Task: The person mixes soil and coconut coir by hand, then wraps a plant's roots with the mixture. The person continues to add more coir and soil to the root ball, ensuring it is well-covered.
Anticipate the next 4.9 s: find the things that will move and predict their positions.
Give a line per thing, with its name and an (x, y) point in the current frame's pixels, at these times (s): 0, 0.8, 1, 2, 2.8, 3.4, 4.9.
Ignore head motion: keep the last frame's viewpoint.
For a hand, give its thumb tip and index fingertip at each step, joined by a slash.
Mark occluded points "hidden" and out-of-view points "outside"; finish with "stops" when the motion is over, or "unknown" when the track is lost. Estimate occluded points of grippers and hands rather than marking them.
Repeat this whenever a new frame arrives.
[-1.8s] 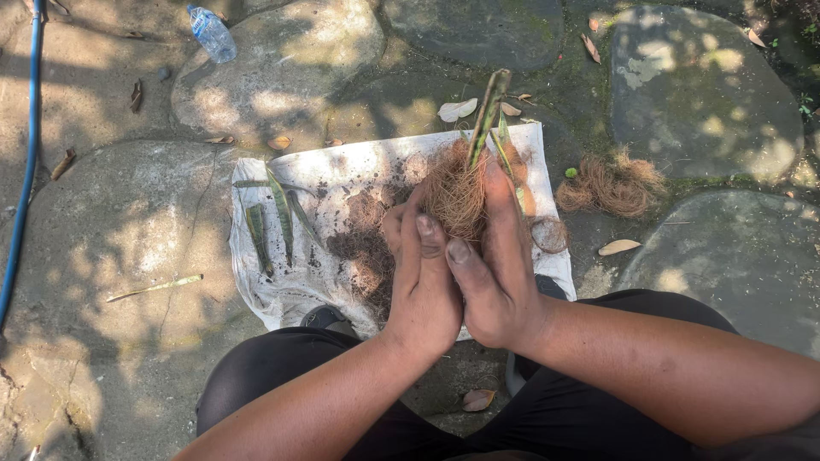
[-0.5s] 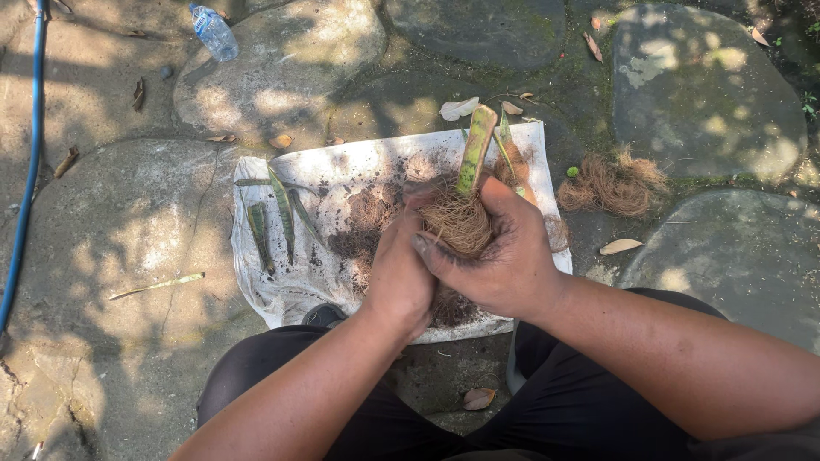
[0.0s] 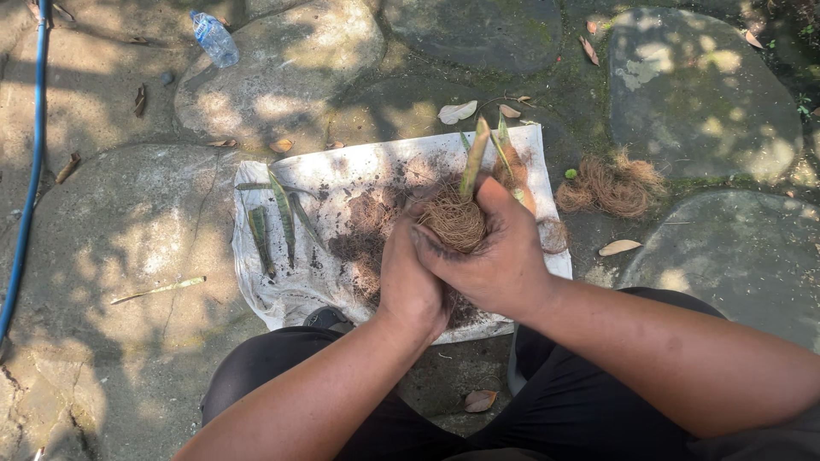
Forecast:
coir-wrapped snake plant cutting: (455, 219) (457, 219) (455, 212) (457, 201) (452, 192) (450, 200) (459, 196)
left hand: (409, 209)/(441, 195) (415, 208)/(450, 208) (404, 201)/(443, 173) (404, 196)/(444, 171) (409, 199)/(442, 193) (414, 190)/(445, 170) (411, 206)/(439, 183)
right hand: (416, 245)/(436, 204) (423, 258)/(425, 215) (414, 229)/(437, 196) (413, 221)/(433, 193) (420, 216)/(423, 183) (410, 229)/(422, 188) (414, 221)/(420, 189)

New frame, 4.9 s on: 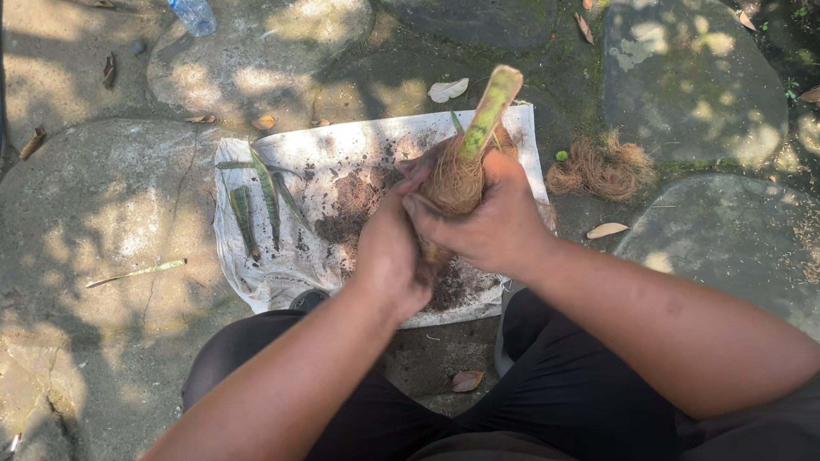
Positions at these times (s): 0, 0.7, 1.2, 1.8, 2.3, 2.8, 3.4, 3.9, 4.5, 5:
coir-wrapped snake plant cutting: (455, 183) (441, 196) (448, 200) (453, 176) (450, 183) (448, 187) (441, 186) (452, 156) (535, 111) (484, 203)
left hand: (404, 194)/(433, 170) (404, 183)/(447, 199) (413, 193)/(451, 207) (397, 182)/(433, 147) (394, 180)/(430, 156) (399, 179)/(438, 169) (412, 179)/(453, 174) (356, 128)/(406, 126) (225, 57)/(329, 77) (258, 62)/(318, 72)
right hand: (408, 209)/(414, 175) (420, 244)/(417, 191) (421, 252)/(415, 200) (410, 203)/(420, 174) (410, 208)/(419, 186) (411, 217)/(416, 185) (406, 237)/(406, 155) (394, 171)/(419, 128) (526, 91)/(550, 79) (458, 208)/(492, 202)

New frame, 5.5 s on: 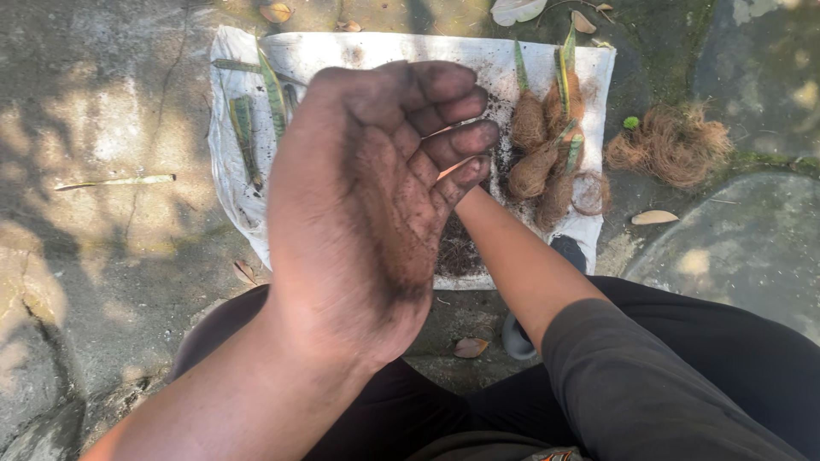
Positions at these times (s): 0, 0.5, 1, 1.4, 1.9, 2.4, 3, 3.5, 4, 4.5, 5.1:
clump of dark soil mixed with coir: (469, 208) (465, 197) (487, 259) outside outside outside outside outside outside outside outside
left hand: (364, 69)/(455, 80) (342, 124)/(418, 111) (392, 162)/(424, 127) (521, 284)/(504, 216) (510, 283)/(505, 234) (517, 299)/(506, 245) (524, 316)/(513, 254) (525, 330)/(512, 276) (508, 323)/(510, 253) (523, 326)/(523, 282) (476, 299)/(496, 235)
right hand: (403, 160)/(421, 129) (411, 179)/(428, 152) (489, 142)/(481, 140) (584, 257)/(550, 235) (545, 266)/(525, 230) (561, 313)/(549, 239) (558, 309)/(531, 272) (559, 343)/(537, 306) (561, 322)/(530, 277) (549, 314)/(523, 269) (605, 256)/(570, 253)

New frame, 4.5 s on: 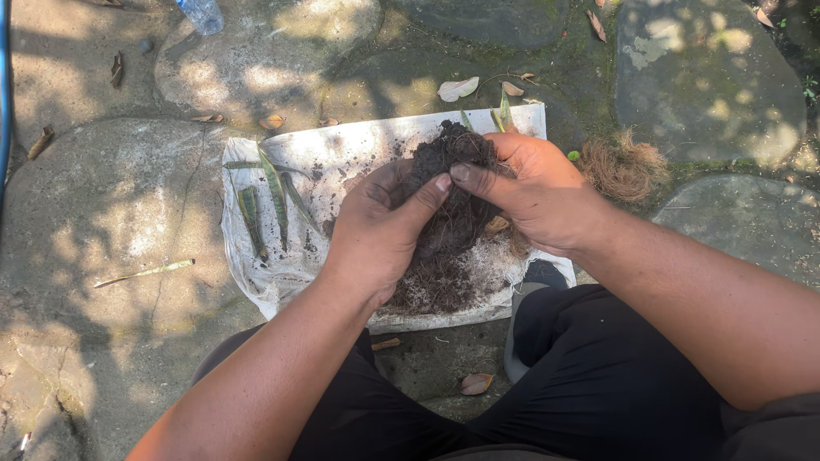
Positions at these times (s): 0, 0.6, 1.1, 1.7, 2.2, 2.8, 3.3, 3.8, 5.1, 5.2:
clump of dark soil mixed with coir: (451, 192) (460, 174) (447, 222) (449, 202) (450, 216) (459, 205) (447, 188) (446, 191) (427, 228) (418, 228)
left hand: (443, 180)/(447, 167) (399, 150)/(426, 148) (432, 202)/(424, 181) (430, 187)/(425, 174) (437, 186)/(435, 183) (448, 206)/(433, 182) (430, 195)/(414, 172) (436, 183)/(421, 162) (353, 169)/(447, 148) (348, 167)/(444, 145)
right hand: (462, 173)/(444, 158) (497, 136)/(479, 148) (462, 204)/(458, 177) (462, 197)/(454, 170) (460, 199)/(455, 187) (470, 189)/(461, 170) (462, 208)/(446, 157) (463, 194)/(450, 165) (451, 194)/(453, 168) (453, 192)/(451, 163)

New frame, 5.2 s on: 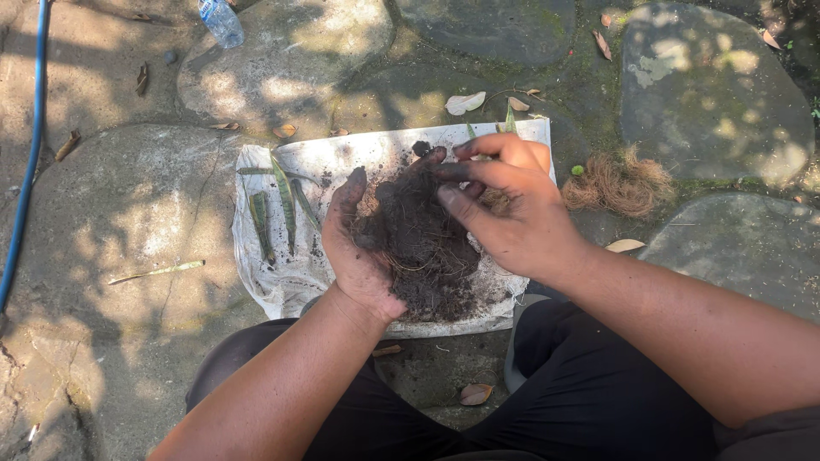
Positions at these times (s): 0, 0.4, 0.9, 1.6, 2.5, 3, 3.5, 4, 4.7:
clump of dark soil mixed with coir: (418, 230) (432, 227) (431, 232) (436, 219) (421, 217) (426, 219) (443, 233) (440, 238) (430, 239)
left hand: (352, 170)/(445, 151) (379, 164)/(468, 147) (412, 164)/(474, 156) (407, 152)/(472, 148) (352, 161)/(455, 142) (370, 154)/(449, 160) (415, 181)/(474, 186) (412, 181)/(470, 186) (403, 176)/(462, 182)
right hand: (453, 197)/(451, 169) (468, 168)/(436, 180) (442, 188)/(428, 186) (441, 219)/(427, 216) (432, 238)/(415, 225) (451, 224)/(416, 219) (445, 223)/(429, 228) (441, 238)/(419, 229) (451, 229)/(417, 230)

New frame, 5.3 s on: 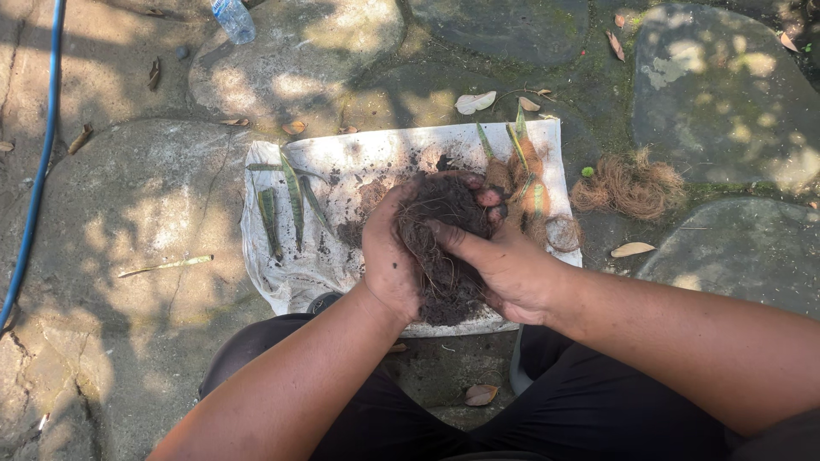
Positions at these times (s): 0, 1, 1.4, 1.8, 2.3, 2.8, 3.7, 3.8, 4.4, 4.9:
clump of dark soil mixed with coir: (443, 234) (400, 207) (368, 193) (374, 198) (409, 216) (394, 214) (380, 209) (385, 208) (386, 206) (418, 219)
left hand: (414, 179)/(470, 182) (356, 153)/(417, 144) (311, 135)/(373, 128) (321, 135)/(384, 130) (373, 156)/(433, 155) (344, 149)/(406, 147) (329, 151)/(391, 142) (334, 151)/(396, 146) (346, 151)/(407, 143) (372, 176)/(428, 166)
right hand: (442, 229)/(425, 223) (426, 276)/(414, 248) (445, 250)/(443, 239) (472, 218)/(455, 191) (455, 228)/(454, 213) (464, 234)/(437, 219) (464, 252)/(447, 225) (458, 262)/(451, 229) (447, 274)/(445, 225) (438, 256)/(448, 218)

